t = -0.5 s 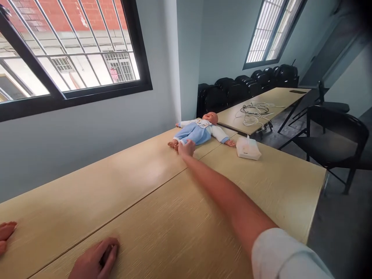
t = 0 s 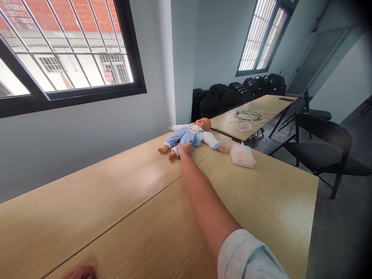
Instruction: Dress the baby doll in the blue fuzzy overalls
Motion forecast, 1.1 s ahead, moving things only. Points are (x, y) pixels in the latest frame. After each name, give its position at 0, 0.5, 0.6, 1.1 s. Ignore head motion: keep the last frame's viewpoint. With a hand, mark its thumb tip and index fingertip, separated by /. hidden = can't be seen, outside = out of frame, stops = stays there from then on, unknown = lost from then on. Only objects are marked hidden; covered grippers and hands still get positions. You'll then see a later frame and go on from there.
baby doll in white top: (191, 136) (171, 151) (164, 157) (139, 215)
blue fuzzy overalls: (185, 139) (165, 158) (159, 167) (140, 240)
right hand: (181, 143)/(189, 141) (170, 166)/(174, 156) (168, 174)/(171, 162) (164, 257)/(157, 218)

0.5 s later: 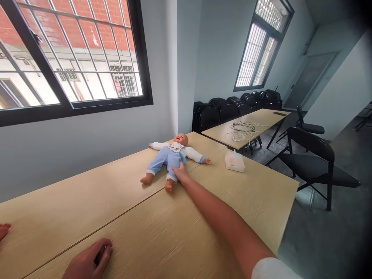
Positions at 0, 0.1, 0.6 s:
baby doll in white top: (173, 154) (167, 159) (148, 201)
blue fuzzy overalls: (167, 160) (162, 167) (148, 220)
left hand: (109, 247)/(109, 248) (107, 245)/(108, 246) (102, 266)/(108, 261)
right hand: (172, 167)/(176, 159) (170, 173)/(173, 164) (167, 230)/(161, 205)

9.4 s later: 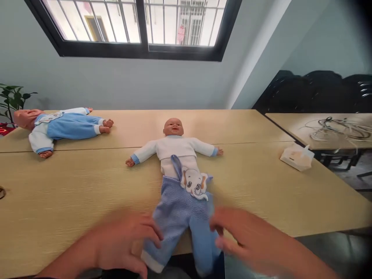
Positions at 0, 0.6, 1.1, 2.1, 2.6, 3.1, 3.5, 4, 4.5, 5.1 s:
blue fuzzy overalls: (184, 211) (185, 207) (184, 219) (186, 230) (196, 249) (186, 249) (174, 245) (165, 227) (166, 223) (171, 171)
left hand: (150, 267)/(163, 241) (186, 187)/(193, 170) (172, 215)/(171, 199) (169, 256)/(178, 235) (176, 261)/(180, 257) (169, 252)/(177, 247) (153, 236)/(155, 228) (138, 218)/(136, 218) (148, 211)/(139, 195) (139, 221)/(133, 214)

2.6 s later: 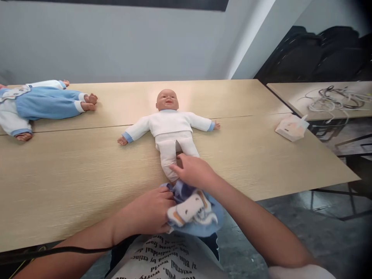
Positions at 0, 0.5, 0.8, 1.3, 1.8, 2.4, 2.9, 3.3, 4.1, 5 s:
blue fuzzy overalls: (194, 212) (184, 213) (173, 211) (164, 197) (165, 193) (168, 147) (167, 160) (173, 167) (176, 162) (171, 157)
left hand: (176, 222)/(179, 219) (169, 216)/(176, 212) (153, 204)/(155, 198) (138, 191)/(136, 191) (147, 185)/(137, 171) (139, 193)/(132, 187) (150, 204)/(145, 196) (144, 181)/(146, 180) (174, 147)/(178, 138) (171, 143)/(177, 144)
right hand: (171, 165)/(179, 167) (163, 148)/(163, 152) (156, 172)/(162, 170) (154, 163)/(158, 160) (159, 163)/(152, 169) (186, 124)/(187, 119) (186, 186)/(181, 188) (203, 156)/(199, 149) (187, 137)/(181, 141) (186, 157)/(176, 150)

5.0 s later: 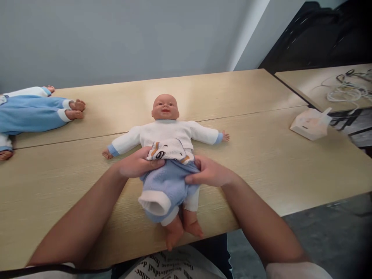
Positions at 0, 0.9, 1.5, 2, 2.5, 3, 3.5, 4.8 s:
baby doll in white top: (167, 146) (167, 146) (167, 146) (167, 146) (168, 149) (166, 144) (165, 139) (165, 137)
blue fuzzy overalls: (167, 181) (175, 190) (187, 185) (179, 197) (177, 207) (176, 210) (159, 193) (177, 176)
left hand: (166, 162)/(175, 158) (173, 155)/(176, 169) (191, 199)/(191, 153) (172, 203)/(186, 195) (173, 218)/(182, 210) (178, 221)/(183, 216) (154, 192)/(148, 201) (165, 198)/(161, 190)
right hand: (185, 181)/(173, 169) (187, 194)/(171, 177) (180, 175)/(187, 175) (203, 177)/(197, 168) (182, 197)/(178, 184) (187, 168)/(178, 161) (168, 177)/(172, 160) (192, 161)/(184, 168)

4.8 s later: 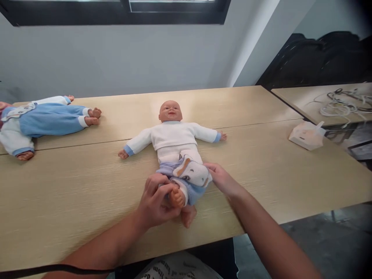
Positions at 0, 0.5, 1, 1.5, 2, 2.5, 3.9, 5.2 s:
baby doll in white top: (175, 143) (176, 145) (179, 146) (176, 147) (179, 149) (185, 153) (172, 153) (168, 155)
blue fuzzy overalls: (187, 178) (189, 175) (191, 172) (185, 171) (188, 164) (193, 170) (169, 176) (158, 180)
left hand: (178, 198)/(175, 189) (193, 221)/(188, 206) (176, 172)/(174, 159) (161, 158)/(164, 157) (171, 173)/(170, 174) (164, 153)/(161, 151) (187, 232)/(180, 219) (118, 237)/(115, 228)

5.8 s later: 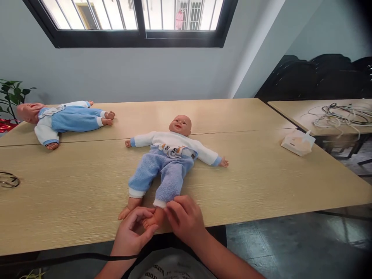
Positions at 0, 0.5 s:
left hand: (154, 222)/(150, 216) (174, 233)/(174, 223)
right hand: (168, 211)/(167, 207) (185, 213)/(184, 217)

